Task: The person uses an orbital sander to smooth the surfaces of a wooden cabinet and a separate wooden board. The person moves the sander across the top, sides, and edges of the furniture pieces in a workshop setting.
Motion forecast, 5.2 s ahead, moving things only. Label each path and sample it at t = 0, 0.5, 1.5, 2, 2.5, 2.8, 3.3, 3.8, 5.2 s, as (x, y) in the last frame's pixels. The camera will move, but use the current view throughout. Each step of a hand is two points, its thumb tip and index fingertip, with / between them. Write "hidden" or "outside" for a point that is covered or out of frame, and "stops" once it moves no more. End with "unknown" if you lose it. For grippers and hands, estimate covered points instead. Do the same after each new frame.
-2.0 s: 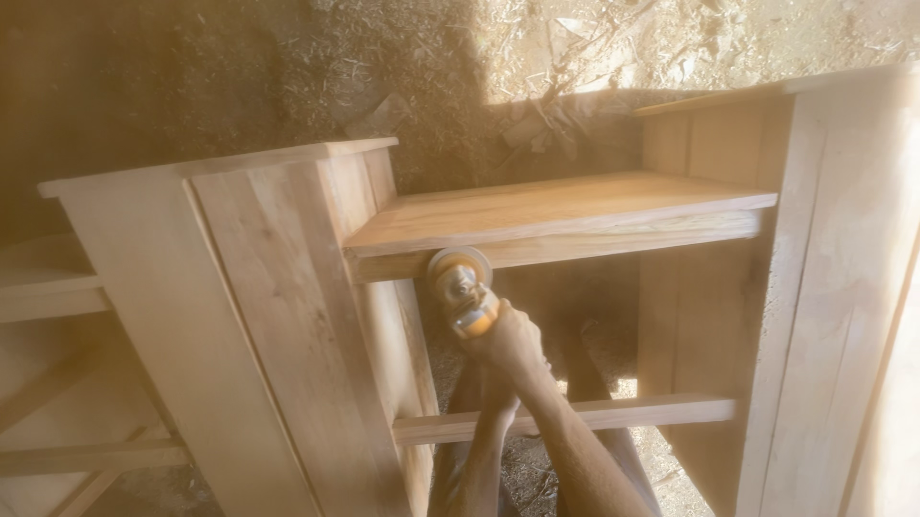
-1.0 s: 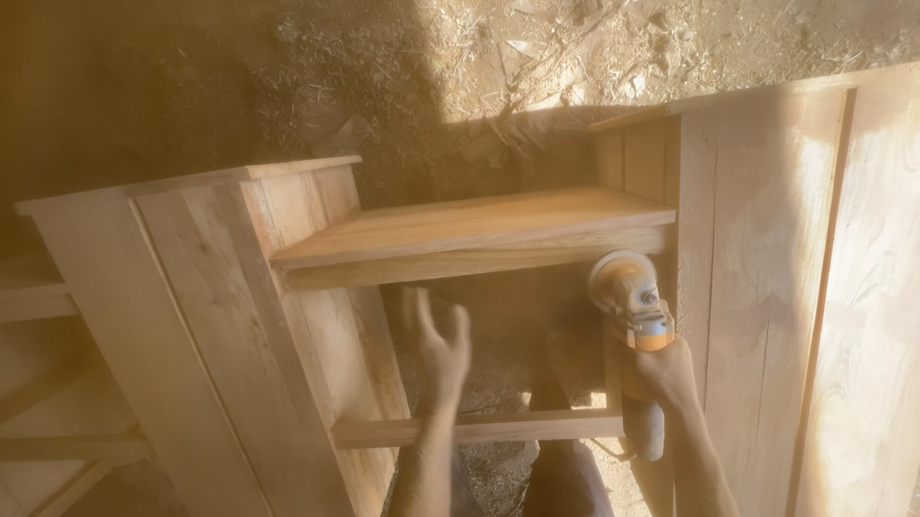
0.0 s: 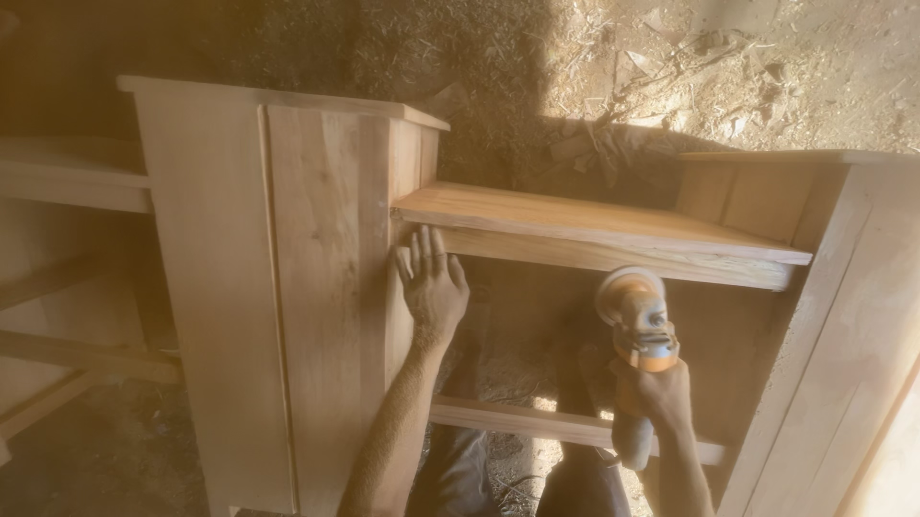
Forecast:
orange and silver corded disc sander: (648, 340) (528, 295) (539, 303) (571, 305) (534, 306) (494, 303) (605, 345) (517, 352) outside
left hand: (455, 254)/(431, 226) (529, 321)/(521, 333) (545, 315)/(537, 346) (581, 317)/(567, 357) (538, 317)/(534, 346) (501, 309)/(495, 332) (615, 353)/(597, 382) (520, 361)/(507, 371) outside
right hand: (620, 363)/(635, 349) (511, 330)/(537, 320) (515, 328)/(547, 323) (555, 329)/(581, 331) (513, 335)/(549, 328) (479, 329)/(510, 326) (584, 368)/(606, 376) (493, 383)/(530, 373) outside

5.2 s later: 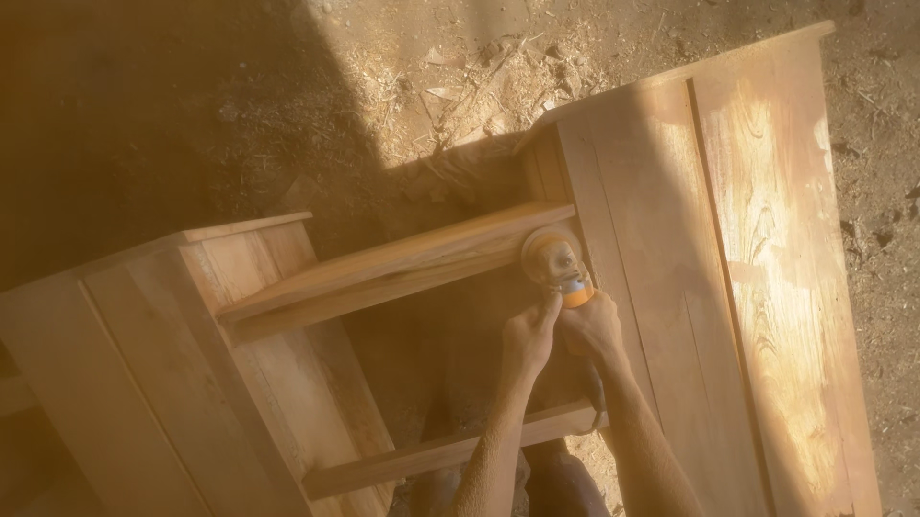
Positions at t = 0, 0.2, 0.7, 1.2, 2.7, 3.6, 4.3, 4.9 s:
orange and silver corded disc sander: (568, 279) (553, 340) (645, 482) outside outside outside outside outside
left hand: (557, 294)/(555, 323) (529, 387)/(530, 384) (607, 503)/(596, 475) outside outside outside outside outside
right hand: (547, 294)/(563, 308) (532, 370)/(546, 362) (616, 497)/(624, 491) (665, 509)/(655, 510) outside outside outside outside

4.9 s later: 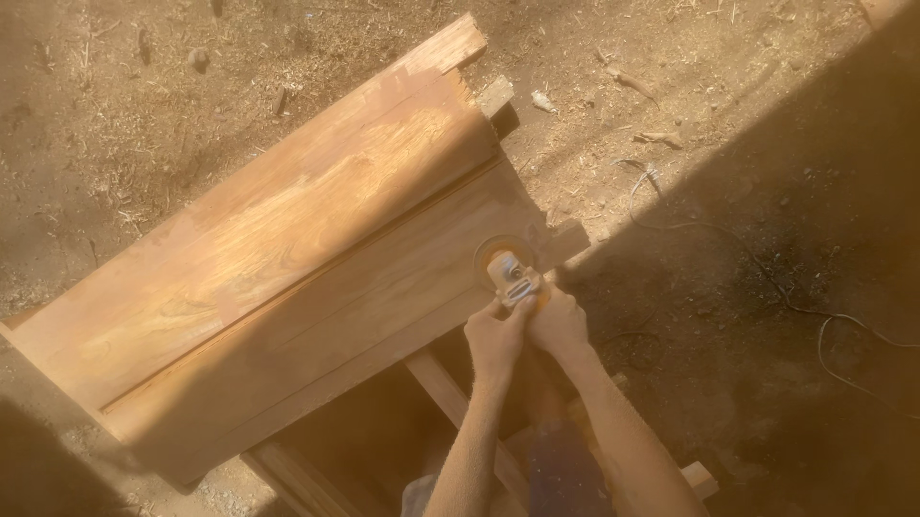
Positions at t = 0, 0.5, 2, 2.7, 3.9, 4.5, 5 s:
orange and silver corded disc sander: (516, 286) (539, 269) (552, 263) (491, 293) (430, 338) (495, 313) (496, 308)
left hand: (530, 297)/(520, 288) (554, 284)/(541, 273) (570, 277)/(558, 272) (502, 308)/(497, 303) (437, 356)/(430, 340) (503, 332)/(498, 332) (507, 326)/(500, 339)
right hand: (512, 297)/(532, 266) (529, 283)/(555, 263) (541, 281)/(564, 263) (481, 311)/(507, 274) (421, 356)/(460, 341) (482, 329)/(511, 318) (482, 326)/(510, 318)

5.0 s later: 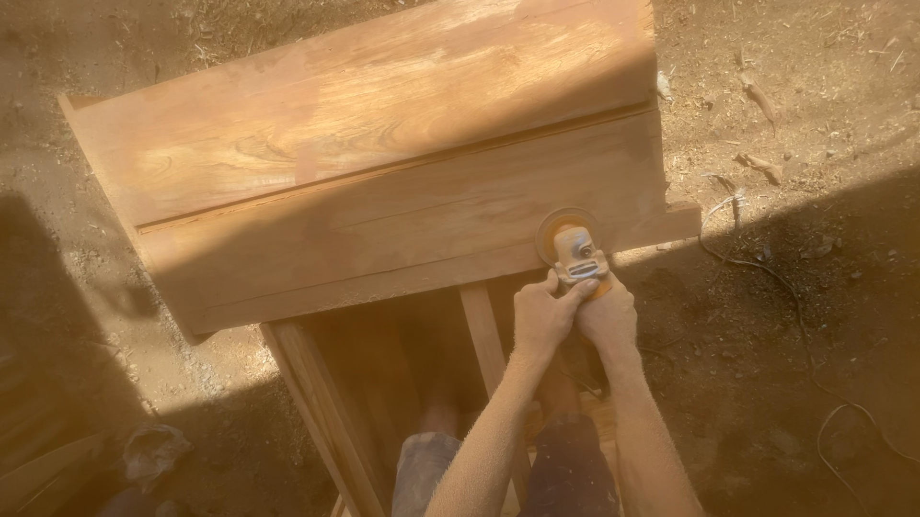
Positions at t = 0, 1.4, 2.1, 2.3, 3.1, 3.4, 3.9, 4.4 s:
orange and silver corded disc sander: (581, 264) (580, 271) (558, 263) (525, 268) (617, 279) (585, 273) (443, 294) (337, 319)
left hand: (595, 282)/(573, 296) (593, 288)/(575, 298) (568, 283)/(555, 276) (537, 287)/(528, 271) (613, 302)/(578, 282) (602, 286)/(584, 277) (446, 311)/(445, 306) (318, 338)/(333, 325)
right hand: (559, 277)/(583, 282) (562, 286)/(587, 288) (536, 279)/(567, 278) (508, 286)/(546, 282) (587, 299)/(614, 293) (558, 295)/(591, 279) (425, 310)/(455, 305) (348, 332)/(369, 323)

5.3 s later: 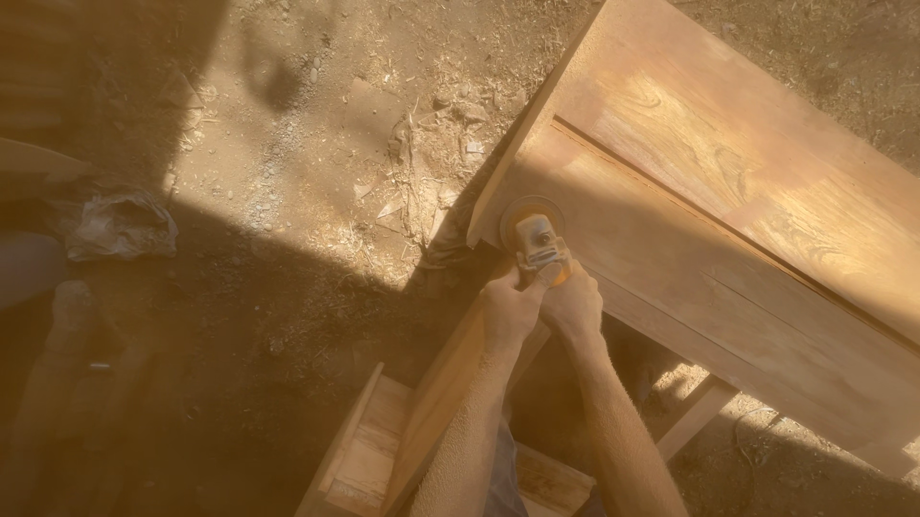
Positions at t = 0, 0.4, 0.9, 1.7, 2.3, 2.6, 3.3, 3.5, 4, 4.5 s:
orange and silver corded disc sander: (542, 251) (530, 232) (490, 251) (488, 220) (508, 226) (521, 195) (582, 25) (614, 6) (530, 101) (505, 208)
left hand: (557, 269)/(544, 263) (544, 247)/(528, 240) (503, 262)/(497, 260) (501, 225)/(508, 241) (521, 233)/(521, 247) (534, 198)/(530, 214) (599, 13)/(582, 68) (638, 3)/(604, 29) (547, 113)/(526, 159) (518, 220)/(510, 232)
right hand: (541, 265)/(548, 270) (515, 246)/(531, 252) (479, 272)/(504, 245) (486, 239)/(505, 236) (516, 252)/(531, 230) (528, 222)/(544, 208) (573, 51)/(587, 64) (600, 67)/(614, 68) (533, 134)/(551, 144) (511, 235)/(537, 236)

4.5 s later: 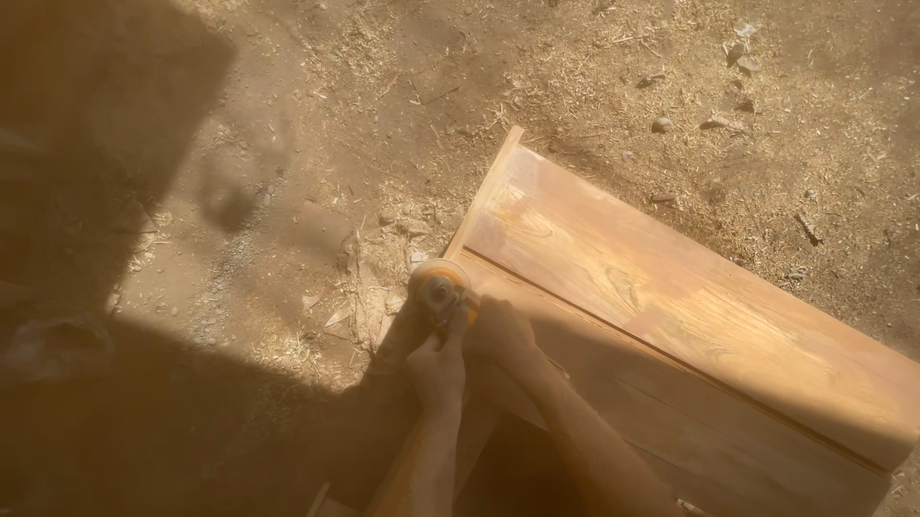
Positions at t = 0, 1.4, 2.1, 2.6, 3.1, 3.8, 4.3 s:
orange and silver corded disc sander: (453, 302) (623, 338) (781, 408) (829, 456) (749, 444) (533, 377) (644, 433)
left hand: (463, 315)/(459, 321) (643, 359)/(625, 346) (817, 435)/(785, 419) (866, 483)/(814, 476) (750, 467)/(721, 455) (554, 443)/(544, 417) (644, 500)/(623, 471)
right hand: (460, 323)/(483, 321) (624, 352)/(624, 350) (763, 411)/(761, 406) (811, 448)/(787, 463) (727, 452)/(724, 456) (525, 401)/(543, 381) (621, 450)/(624, 445)

